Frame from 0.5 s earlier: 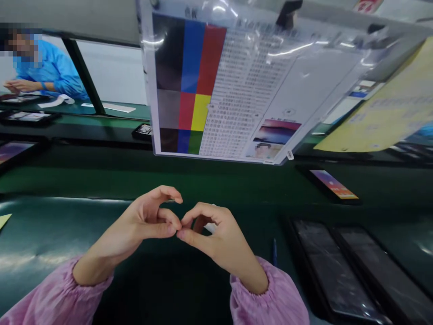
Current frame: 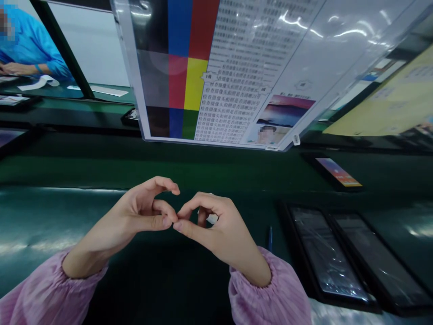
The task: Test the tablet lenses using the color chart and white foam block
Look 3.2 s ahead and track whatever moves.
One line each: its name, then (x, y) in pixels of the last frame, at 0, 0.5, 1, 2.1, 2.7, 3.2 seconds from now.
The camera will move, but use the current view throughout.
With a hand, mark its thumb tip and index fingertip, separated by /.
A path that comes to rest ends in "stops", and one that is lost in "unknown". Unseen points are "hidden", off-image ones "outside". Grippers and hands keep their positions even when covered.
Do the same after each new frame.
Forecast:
left hand: (175, 217)/(176, 192) (174, 216)/(179, 200) (176, 244)/(190, 254) (168, 236)/(191, 248) (178, 251)/(184, 264) (178, 248)/(185, 267)
right hand: (170, 228)/(178, 220) (181, 222)/(180, 222) (238, 213)/(244, 211) (248, 210)/(253, 220) (194, 242)/(191, 241) (202, 235)/(193, 239)

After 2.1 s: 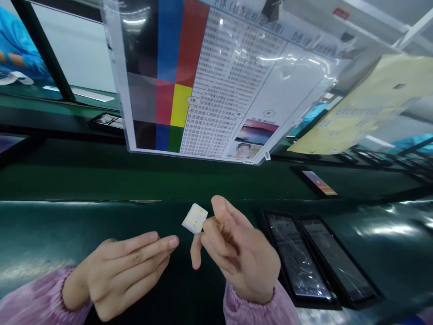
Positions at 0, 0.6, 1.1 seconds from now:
left hand: (148, 249)/(172, 261) (158, 265)/(165, 279) (158, 261)/(165, 282)
right hand: (223, 220)/(229, 228) (175, 254)/(171, 254) (183, 247)/(174, 251)

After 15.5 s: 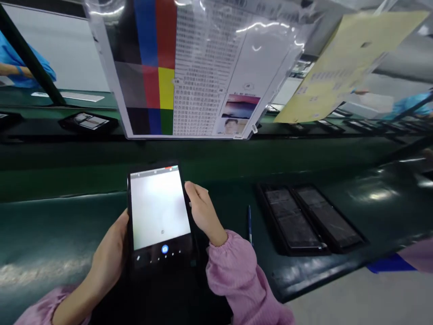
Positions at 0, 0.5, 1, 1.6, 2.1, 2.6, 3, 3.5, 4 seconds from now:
black tablet: (160, 219) (142, 259) (149, 252) (150, 250) (152, 247) (151, 250) (151, 247) stops
white foam block: hidden (196, 196) (193, 199) (186, 201) (186, 201) (184, 201) (185, 202) (185, 205) (184, 207)
left hand: (132, 211)/(140, 199) (124, 232)/(128, 234) (138, 245)/(129, 223) (145, 266)/(134, 219) (145, 270)/(135, 218) (140, 275)/(134, 219) (142, 278)/(135, 219) (145, 271)/(137, 218) (143, 274)/(136, 218)
right hand: (186, 178)/(185, 195) (192, 198)/(205, 180) (192, 199)/(196, 189) (184, 203)/(189, 195) (185, 202)/(189, 199) (183, 202)/(187, 201) (181, 205)/(188, 202) (180, 207)/(187, 207) (185, 205)/(188, 210)

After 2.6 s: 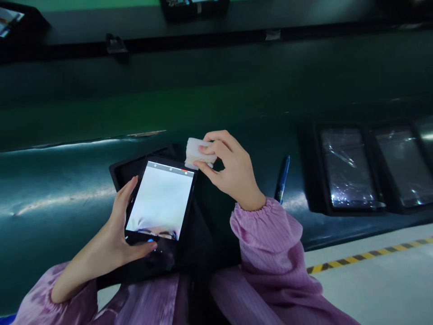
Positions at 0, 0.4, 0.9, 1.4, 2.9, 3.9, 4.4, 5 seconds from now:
black tablet: (161, 209) (161, 208) (160, 208) (160, 207) (160, 207) (161, 210) (160, 210) (167, 223)
white foam block: (200, 153) (201, 155) (201, 160) (199, 162) (200, 161) (247, 157) stops
left hand: (153, 232)/(133, 178) (155, 235)/(135, 178) (156, 233)/(136, 177) (155, 233)/(135, 177) (152, 240)/(137, 180) stops
right hand: (198, 157)/(203, 155) (195, 161)/(205, 159) (194, 165)/(205, 166) (201, 161)/(206, 170) (199, 163)/(204, 169) (205, 177)/(196, 160) (202, 179)/(191, 172) (207, 194)/(191, 176)

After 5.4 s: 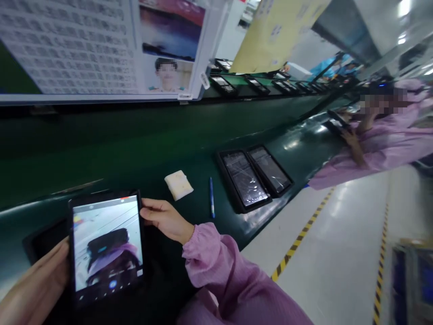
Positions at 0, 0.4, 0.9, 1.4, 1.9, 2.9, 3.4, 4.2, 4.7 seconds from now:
right hand: (137, 213)/(130, 205) (138, 208)/(129, 202) (139, 206)/(130, 201) (139, 202)/(130, 201) (139, 200)/(132, 199) (141, 199)/(143, 209) stops

